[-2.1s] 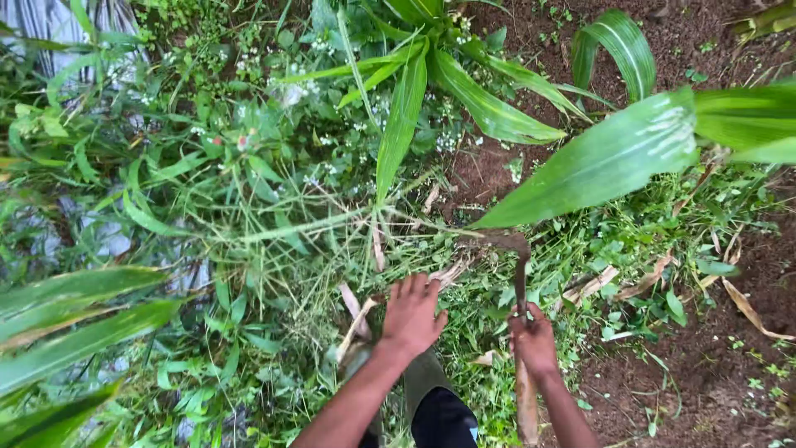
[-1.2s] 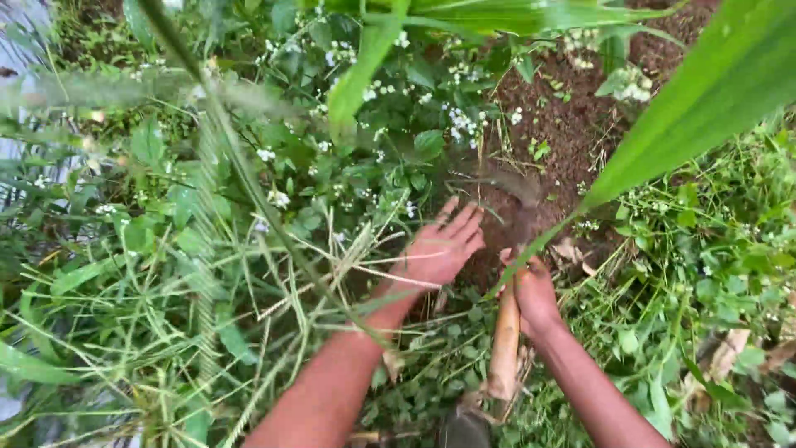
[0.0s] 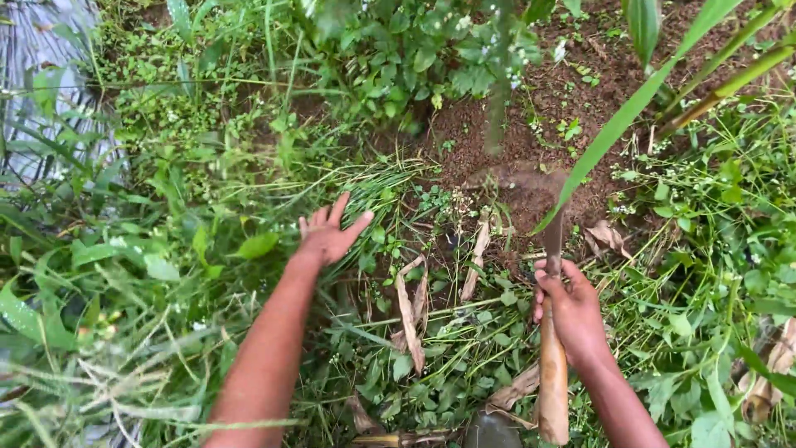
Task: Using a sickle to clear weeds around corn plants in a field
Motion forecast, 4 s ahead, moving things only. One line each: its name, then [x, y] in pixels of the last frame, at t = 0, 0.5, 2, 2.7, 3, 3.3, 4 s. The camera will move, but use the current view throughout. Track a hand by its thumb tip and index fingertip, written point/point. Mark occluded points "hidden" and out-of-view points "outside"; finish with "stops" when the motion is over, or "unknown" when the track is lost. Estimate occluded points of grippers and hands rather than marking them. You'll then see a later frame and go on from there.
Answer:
sickle with wooden handle: [552, 271] [479, 235] [487, 252] stops
long green corn leaf: [634, 106] [634, 106] [634, 106] [718, 82] outside outside [553, 124]
bunch of grass and leafy weeds: [317, 205] [316, 194] [328, 180] stops
left hand: [368, 210]/[346, 190] [372, 231]/[349, 188] [480, 232]/[470, 206] [439, 217]/[429, 176] [436, 219]/[426, 182] [432, 219]/[418, 179] [439, 213]/[423, 169]
right hand: [541, 277]/[533, 268] [464, 251]/[459, 251] [535, 238]/[528, 231] [701, 230]/[684, 238] outside outside/[794, 270] outside

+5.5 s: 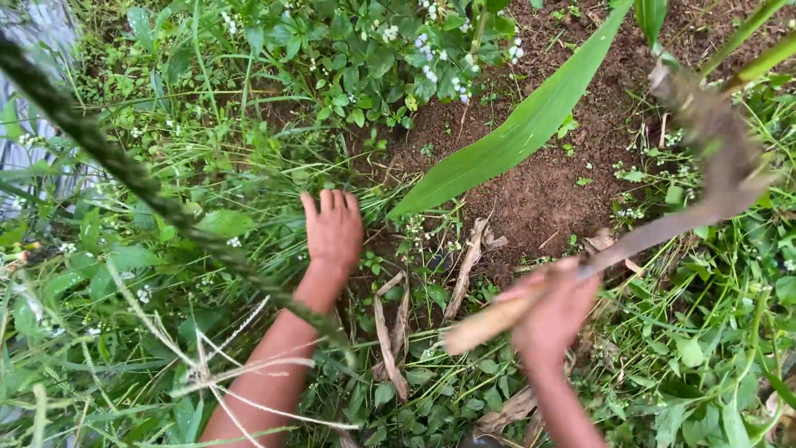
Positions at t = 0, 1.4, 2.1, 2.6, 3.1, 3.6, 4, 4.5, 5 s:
sickle with wooden handle: [628, 246] [453, 260] [535, 243] [521, 237] [446, 276] [467, 253] [412, 269] [408, 275] [408, 282]
bunch of grass and leafy weeds: [292, 212] [286, 217] [282, 224] [270, 220] [269, 217] [271, 202] [274, 215] stops
left hand: [347, 225]/[345, 200] [340, 232]/[332, 223] [340, 231]/[334, 224] [325, 243]/[323, 232] [324, 237]/[325, 225] [315, 201]/[324, 173] [318, 219]/[316, 212] [325, 228]/[324, 221] [326, 233]/[326, 228]
right hand: [575, 264]/[564, 248] [443, 288]/[438, 294] [492, 268]/[490, 264] [482, 267]/[480, 261] [435, 300]/[433, 297] [455, 276]/[453, 271] [405, 284]/[401, 280] [397, 301]/[396, 300] [397, 305]/[397, 317]

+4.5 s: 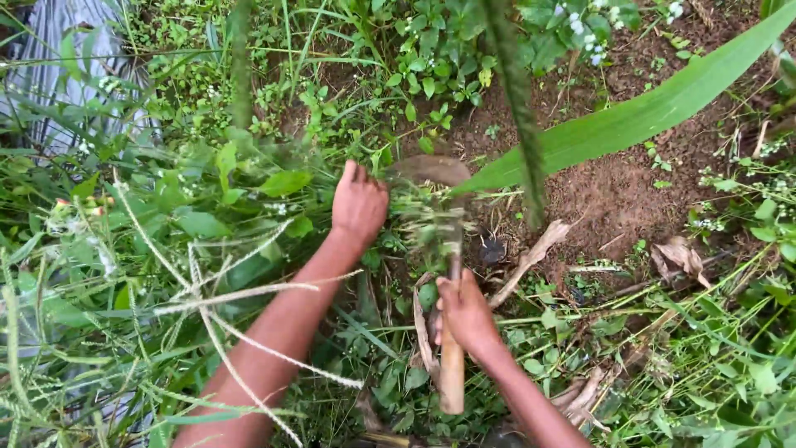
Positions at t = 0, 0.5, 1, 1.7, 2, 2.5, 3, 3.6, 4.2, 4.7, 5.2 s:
sickle with wooden handle: [454, 259] [453, 267] [453, 279] [448, 313] [475, 292] [473, 322] [473, 302] [468, 274] [512, 263] [444, 283] [359, 186]
bunch of grass and leafy weeds: [323, 184] [322, 186] [321, 196] [289, 238] [271, 260] [166, 370] outside outside outside hidden hidden
clump of tall seed-headed grass: hidden hidden hidden [95, 427] [95, 427] [95, 427] [95, 427] [95, 427] [95, 427] [69, 338] [61, 370]
left hand: [373, 201]/[371, 194] [374, 206]/[373, 201] [380, 218]/[366, 209] [352, 276]/[344, 248] [338, 263]/[329, 253] [231, 386]/[241, 361] outside outside [351, 340]/[345, 330] [251, 296]/[234, 258] [232, 322]/[215, 297]
right hand: [445, 283]/[442, 283] [444, 287]/[442, 300] [450, 302]/[446, 305] [440, 331]/[440, 325] [462, 312]/[469, 320] [479, 361]/[483, 367] [480, 336]/[487, 341] [468, 303]/[469, 299] [519, 305]/[528, 311] [451, 318]/[467, 322] [351, 202]/[360, 201]

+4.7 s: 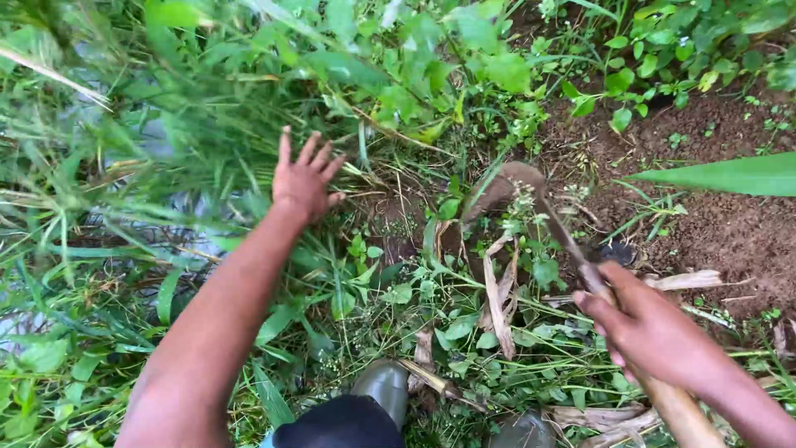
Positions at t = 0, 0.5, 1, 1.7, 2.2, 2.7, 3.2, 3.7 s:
sickle with wooden handle: [582, 264] [523, 137] [439, 235] [433, 260] [455, 274] [520, 292] [462, 261] [452, 256]
clump of tall seed-headed grass: [249, 156] [233, 183] [282, 163] [267, 166] [254, 198] [255, 207] [242, 214] [224, 221]
left hand: [350, 197]/[347, 156] [327, 213]/[316, 183] [358, 192]/[369, 159] [333, 187]/[329, 185] [330, 212]/[326, 213] [326, 225]/[319, 228] [331, 226]/[331, 238] [307, 239]/[305, 244]
right hand: [576, 298]/[589, 309] [509, 150]/[512, 152] [407, 246]/[417, 241] [404, 273]/[411, 269] [417, 276]/[424, 275] [468, 277]/[486, 272] [425, 269]/[426, 269] [424, 266]/[418, 267]

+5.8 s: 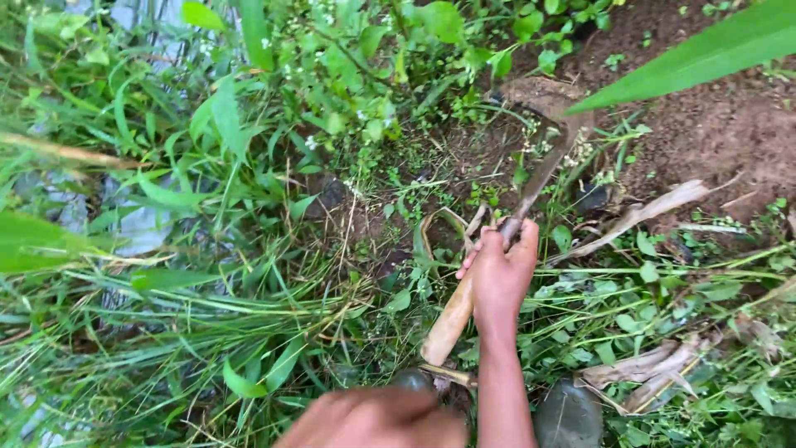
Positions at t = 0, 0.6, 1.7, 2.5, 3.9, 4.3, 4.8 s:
sickle with wooden handle: [519, 214] [539, 220] [490, 175] [497, 190] [459, 235] [473, 227] [489, 243]
leafy weed bunch with small white flowers: [361, 75] [356, 70] [326, 104] [318, 151] [303, 173] [303, 174] [298, 221]
left hand: outside [436, 124]/[477, 93] [417, 135]/[421, 129] [410, 156]/[410, 155] [408, 188]/[405, 195] [405, 188]/[406, 194] [394, 249]/[392, 256]
right hand: [490, 237]/[499, 231] [507, 242]/[516, 242] [458, 202]/[465, 192] [477, 209]/[480, 199] [443, 256]/[446, 250] [462, 239]/[463, 238] [472, 273]/[487, 266]

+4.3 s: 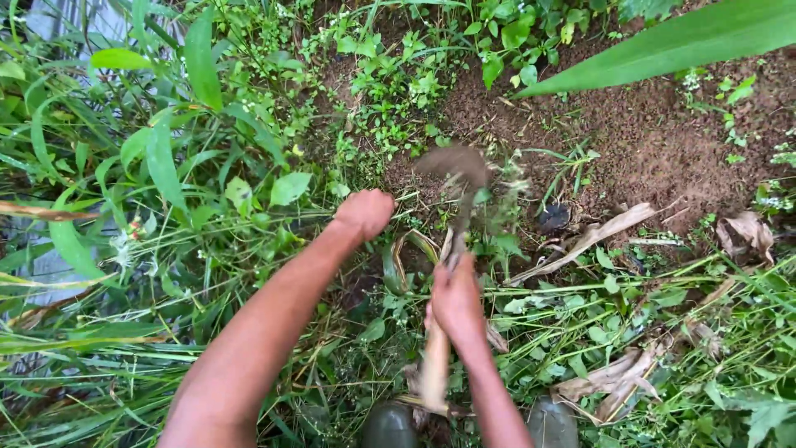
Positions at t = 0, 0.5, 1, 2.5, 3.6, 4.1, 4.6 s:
sickle with wooden handle: [453, 255] [470, 271] [560, 350] [586, 211] [553, 216] [523, 204] [520, 214]
leafy weed bunch with small white flowers: [267, 205] [264, 256] [268, 328] [282, 285] stops
left hand: [376, 216]/[376, 222] [368, 279]/[365, 287] [405, 336]/[407, 321] [461, 337]/[444, 312] [449, 335]/[440, 285] [440, 320]/[414, 290] [435, 321]/[413, 299]
right hand: [442, 269]/[442, 266] [457, 303]/[468, 294] [571, 381]/[563, 379] [582, 242]/[577, 232] [557, 248]/[554, 228] [526, 241]/[518, 217] [527, 249]/[517, 230]

